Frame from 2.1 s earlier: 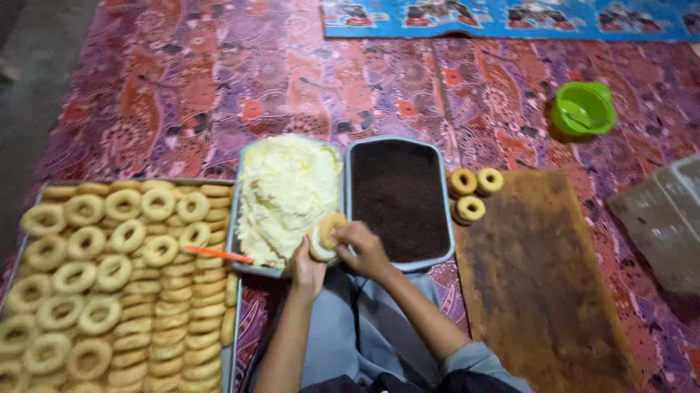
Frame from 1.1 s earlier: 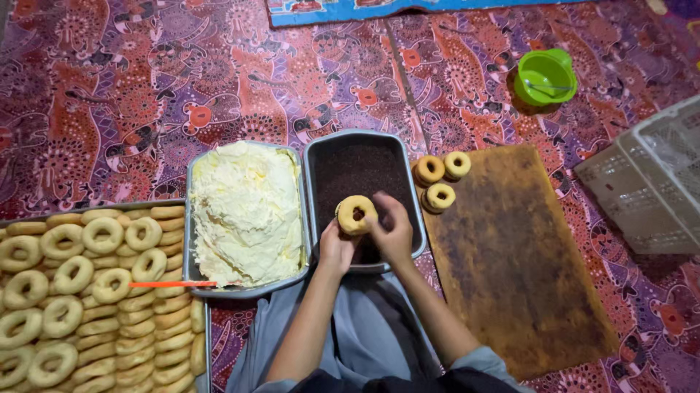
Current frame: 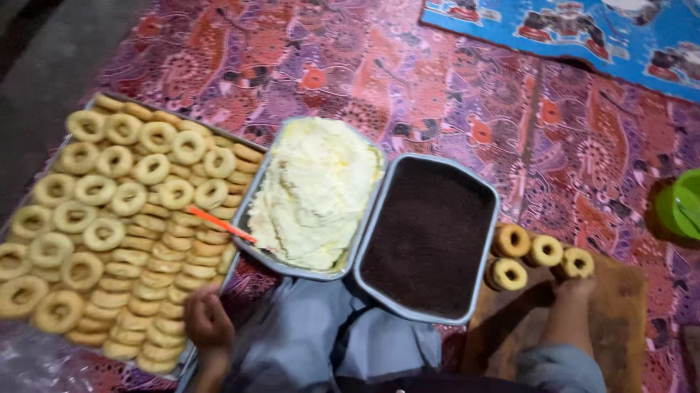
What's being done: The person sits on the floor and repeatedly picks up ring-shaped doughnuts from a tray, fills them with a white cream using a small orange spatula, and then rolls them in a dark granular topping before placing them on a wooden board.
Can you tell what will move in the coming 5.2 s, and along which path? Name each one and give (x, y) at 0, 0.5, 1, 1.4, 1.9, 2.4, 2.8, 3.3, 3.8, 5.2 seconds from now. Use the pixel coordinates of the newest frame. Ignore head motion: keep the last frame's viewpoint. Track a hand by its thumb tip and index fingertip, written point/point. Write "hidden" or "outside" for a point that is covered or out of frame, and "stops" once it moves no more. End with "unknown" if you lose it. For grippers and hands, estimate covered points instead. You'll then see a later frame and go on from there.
golden ring doughnut: (104, 234) (105, 232) (253, 271) (287, 216) (299, 183) (286, 201) (288, 195) (337, 241) (423, 270) (531, 282)
golden ring doughnut: (82, 270) (82, 270) (234, 286) (264, 234) (265, 219) (270, 223) (262, 232) (321, 246) (395, 238) hidden
left hand: (208, 294)/(211, 290) (110, 232)/(86, 238) (236, 268)/(232, 256) (257, 216)/(275, 213) (253, 211)/(270, 202) (257, 215)/(273, 206) (250, 220)/(267, 208) (311, 231)/(327, 224) (389, 238)/(388, 239) (158, 204)/(155, 215)
right hand: (598, 253)/(577, 236) (554, 300)/(566, 306) (313, 276)/(323, 251) (290, 225)/(297, 211) (297, 206)/(295, 193) (296, 216)/(296, 203) (291, 217)/(293, 204) (345, 258)/(348, 243) (429, 271)/(431, 259) (551, 293)/(552, 303)

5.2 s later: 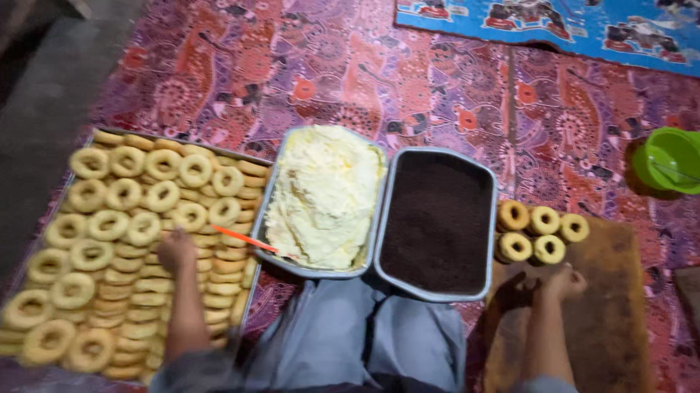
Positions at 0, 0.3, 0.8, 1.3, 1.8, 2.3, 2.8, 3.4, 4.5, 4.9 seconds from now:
golden ring doughnut: (224, 212) (232, 210) (298, 298) (318, 209) (326, 190) (336, 231) (443, 243) (437, 225) (572, 255) (572, 255)
golden ring doughnut: (189, 216) (219, 213) (290, 313) (298, 262) (288, 235) (318, 236) (425, 238) (450, 242) hidden hidden
golden ring doughnut: (90, 350) (90, 350) (90, 350) (90, 350) (90, 350) (90, 350) hidden hidden (90, 346) (74, 323)
golden ring doughnut: (48, 342) (48, 342) (48, 342) (48, 342) (48, 342) (48, 342) hidden hidden (40, 359) (37, 336)
left hand: (183, 226)/(180, 237) (223, 203)/(201, 209) (292, 297)/(291, 290) (281, 250)/(301, 245) (276, 224)/(290, 215) (306, 224)/(326, 215) (415, 240)/(409, 236) (427, 227)/(439, 224) (96, 323)/(75, 336) (84, 321)/(45, 335)
right hand: (570, 254)/(572, 263) (543, 274)/(550, 275) (316, 297)/(318, 272) (320, 231)/(322, 218) (323, 214)/(321, 204) (339, 255)/(336, 239) (451, 250)/(455, 243) (463, 235)/(468, 225) (574, 278)/(572, 280) (542, 276)/(546, 274)

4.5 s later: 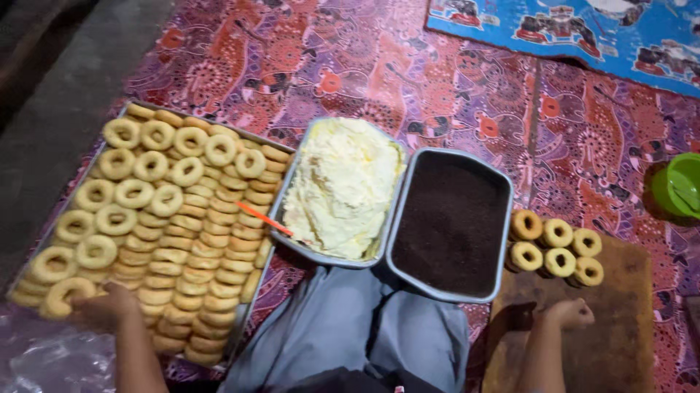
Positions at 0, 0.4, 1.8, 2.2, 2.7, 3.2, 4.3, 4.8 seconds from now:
golden ring doughnut: (109, 295) (94, 272) (320, 235) (308, 213) (328, 194) (367, 218) (458, 229) (527, 285)
golden ring doughnut: (69, 297) (71, 274) (304, 243) (300, 227) (309, 223) (339, 232) (456, 243) hidden
left hand: (118, 273)/(96, 283) (106, 270)/(68, 278) (293, 230)/(307, 225) (288, 211)/(307, 202) (293, 212)/(309, 201) (323, 222)/(338, 211) (429, 223)/(444, 221) (381, 258)/(381, 243)
right hand: (593, 295)/(590, 298) (561, 289)/(566, 288) (329, 242)/(332, 225) (327, 216)/(326, 200) (333, 215)/(332, 199) (366, 239)/(365, 223) (468, 243)/(483, 229) (534, 290)/(534, 286)

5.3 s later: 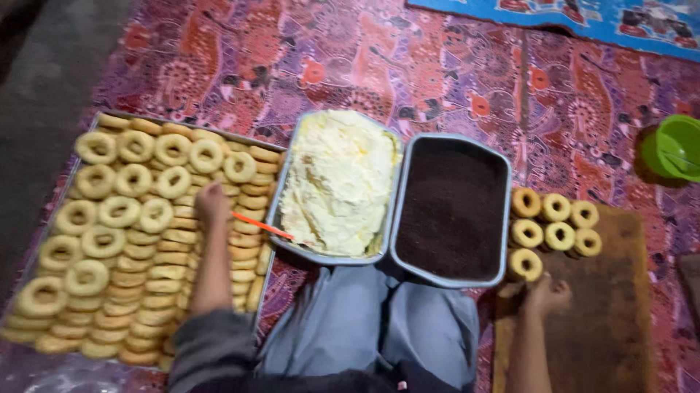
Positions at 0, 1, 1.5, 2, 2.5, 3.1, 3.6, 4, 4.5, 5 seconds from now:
golden ring doughnut: (238, 167) (338, 286) (378, 239) (310, 210) (347, 210) (462, 238) (454, 224) (567, 273) (557, 276) (563, 274)
golden ring doughnut: (206, 155) (328, 302) (316, 266) (300, 222) (321, 222) (440, 226) (452, 239) hidden hidden hidden
golden ring doughnut: (85, 277) (85, 277) (85, 277) (85, 277) (85, 277) (85, 277) (85, 277) (85, 277) (85, 277) (48, 282)
golden ring doughnut: (42, 297) (42, 297) (42, 297) (42, 297) (42, 297) (42, 297) (42, 297) (42, 297) (42, 297) (27, 302)
left hand: (218, 182)/(214, 191) (316, 284)/(309, 280) (297, 254)/(313, 247) (282, 209)/(300, 198) (301, 212)/(321, 203) (434, 232)/(428, 226) (437, 222)/(451, 221) (405, 246)/(406, 233) (163, 280)/(159, 280) (111, 261)/(97, 265)
right hand: (549, 266)/(564, 274) (337, 286)/(337, 267) (369, 255)/(366, 249) (321, 216)/(316, 205) (342, 239)/(337, 226) (477, 243)/(476, 235) (479, 232)/(493, 219) (580, 274)/(569, 268) (580, 271)/(585, 281) (560, 288)/(580, 305)

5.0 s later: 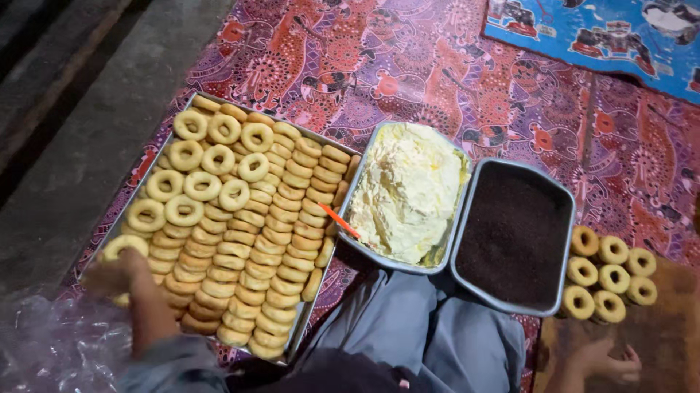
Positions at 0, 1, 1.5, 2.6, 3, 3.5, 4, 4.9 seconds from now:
golden ring doughnut: (125, 250) (425, 197) (410, 207) (527, 267) (516, 244) (652, 336) (634, 318) (634, 318)
golden ring doughnut: (109, 265) (381, 245) (383, 229) (518, 247) (535, 260) hidden hidden hidden
golden ring doughnut: (253, 167) (253, 167) (253, 167) (253, 167) (253, 167) (253, 167) (253, 167) (288, 178)
left hand: (172, 239)/(158, 241) (356, 229)/(369, 225) (360, 223)/(375, 216) (490, 251)/(485, 248) (489, 240)/(501, 238) (471, 291)/(476, 276) (280, 233)/(276, 231) (296, 180)/(276, 169)
right hand: (618, 323)/(639, 342) (414, 217)/(414, 205) (409, 222)/(409, 208) (533, 275)/(539, 264) (541, 257)/(553, 245) (664, 333)/(657, 329) (678, 333)/(653, 328) (605, 310)/(619, 314)

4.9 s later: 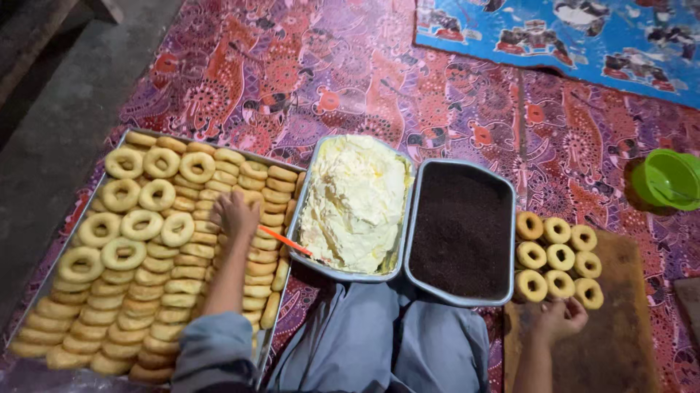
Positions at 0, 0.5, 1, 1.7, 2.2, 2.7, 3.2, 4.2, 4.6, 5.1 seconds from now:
golden ring doughnut: (247, 201) (228, 224) (356, 300) (332, 238) (351, 224) (475, 252) (477, 242) (535, 319) (543, 326) (536, 335)
golden ring doughnut: (177, 228) (210, 226) (328, 302) (322, 244) (333, 241) (439, 254) (463, 254) hidden hidden hidden
golden ring doughnut: (270, 310) (270, 310) (270, 310) (270, 310) (270, 310) (270, 310) (270, 310) (270, 310) (281, 272) (287, 286)
left hand: (256, 202)/(234, 193) (223, 228)/(193, 231) (309, 285)/(324, 283) (305, 234)/(321, 222) (316, 237)/(332, 228) (432, 257)/(429, 247) (438, 242)/(450, 240) (328, 312)/(325, 306) (293, 278)/(270, 265) (291, 301)/(285, 286)
right hand: (563, 291)/(576, 294) (433, 302)/(433, 290) (363, 312)/(364, 294) (348, 241)/(344, 231) (354, 246)/(350, 232) (470, 258)/(473, 249) (481, 260)/(487, 246) (539, 317)/(538, 320) (526, 328)/(539, 329) (433, 309)/(443, 296)

